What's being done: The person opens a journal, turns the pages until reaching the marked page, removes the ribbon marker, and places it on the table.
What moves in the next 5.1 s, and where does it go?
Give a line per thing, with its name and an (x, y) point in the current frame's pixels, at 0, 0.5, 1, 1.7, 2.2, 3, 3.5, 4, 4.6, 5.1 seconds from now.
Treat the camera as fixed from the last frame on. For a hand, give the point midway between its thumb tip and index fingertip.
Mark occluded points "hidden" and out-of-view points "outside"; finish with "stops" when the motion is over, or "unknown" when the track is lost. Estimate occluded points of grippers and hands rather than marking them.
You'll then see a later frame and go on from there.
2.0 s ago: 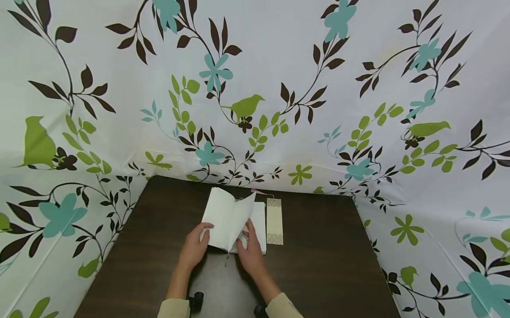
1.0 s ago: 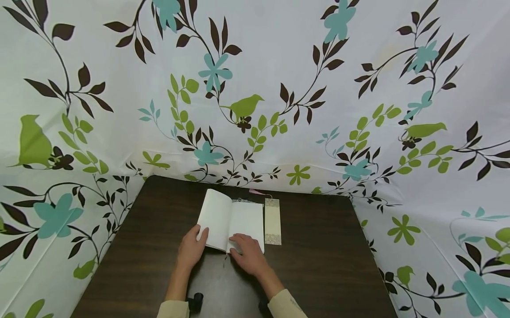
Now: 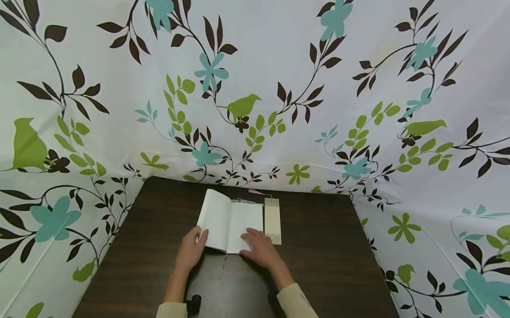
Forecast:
left hand: (197, 239) (197, 239) (198, 239) (198, 239) (199, 239) (200, 235) (196, 224) stops
right hand: (238, 248) (242, 252) (242, 249) (247, 254) (245, 253) (243, 229) (216, 240) (226, 236) (242, 224) (242, 225)

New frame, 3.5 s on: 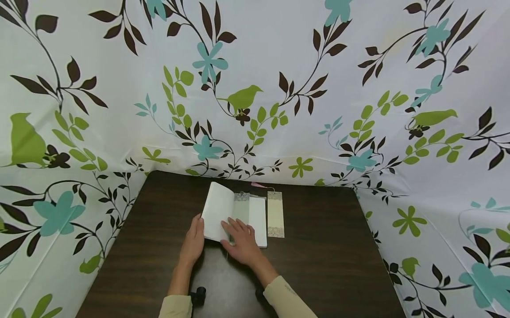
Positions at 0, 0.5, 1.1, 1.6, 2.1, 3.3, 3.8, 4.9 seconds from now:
pale blue-green bookmark: (241, 210) (241, 210) (240, 219) (239, 220) (255, 215) (294, 216) stops
right hand: (218, 234) (228, 231) (245, 218) (244, 219) (261, 213) (303, 215) (278, 214) (235, 241)

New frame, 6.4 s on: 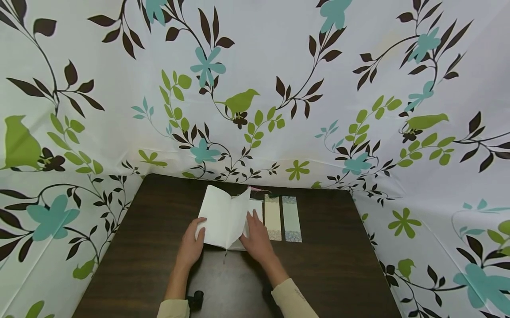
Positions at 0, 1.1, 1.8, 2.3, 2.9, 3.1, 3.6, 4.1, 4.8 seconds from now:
right hand: (240, 224) (225, 242) (236, 243) (238, 250) (243, 244) (249, 229) (230, 233) (219, 242) (234, 245)

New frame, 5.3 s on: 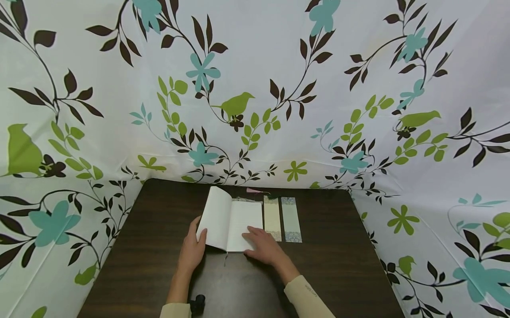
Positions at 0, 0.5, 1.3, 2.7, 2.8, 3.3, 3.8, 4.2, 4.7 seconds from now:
right hand: (241, 247) (242, 248) (251, 231) (237, 246) (239, 247) (243, 247) (243, 247) (244, 248) (247, 251)

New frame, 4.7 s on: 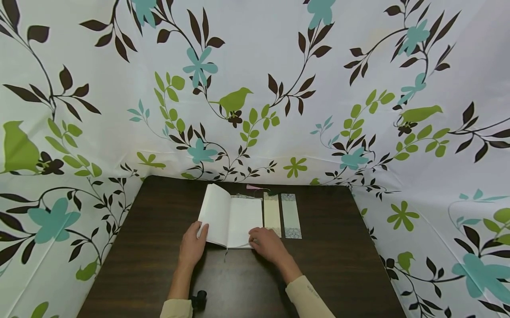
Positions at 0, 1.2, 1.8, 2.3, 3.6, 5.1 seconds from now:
cream patterned bookmark: hidden hidden (238, 213) (236, 220) (242, 215) (306, 216)
left hand: (202, 229) (204, 229) (195, 220) stops
right hand: (247, 247) (252, 223) (216, 234) (236, 225) (248, 220) (320, 221)

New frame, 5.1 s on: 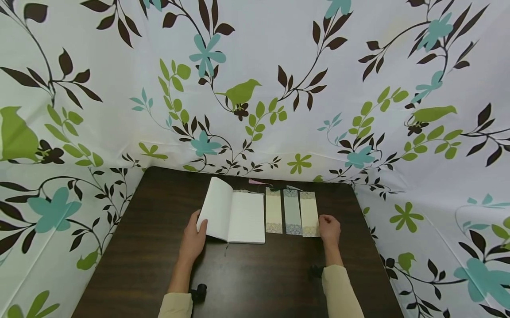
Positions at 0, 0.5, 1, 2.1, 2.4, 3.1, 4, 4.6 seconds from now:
right hand: (322, 219) (302, 216) (247, 231) (238, 240) (244, 241) (251, 218) (217, 233) (225, 235)

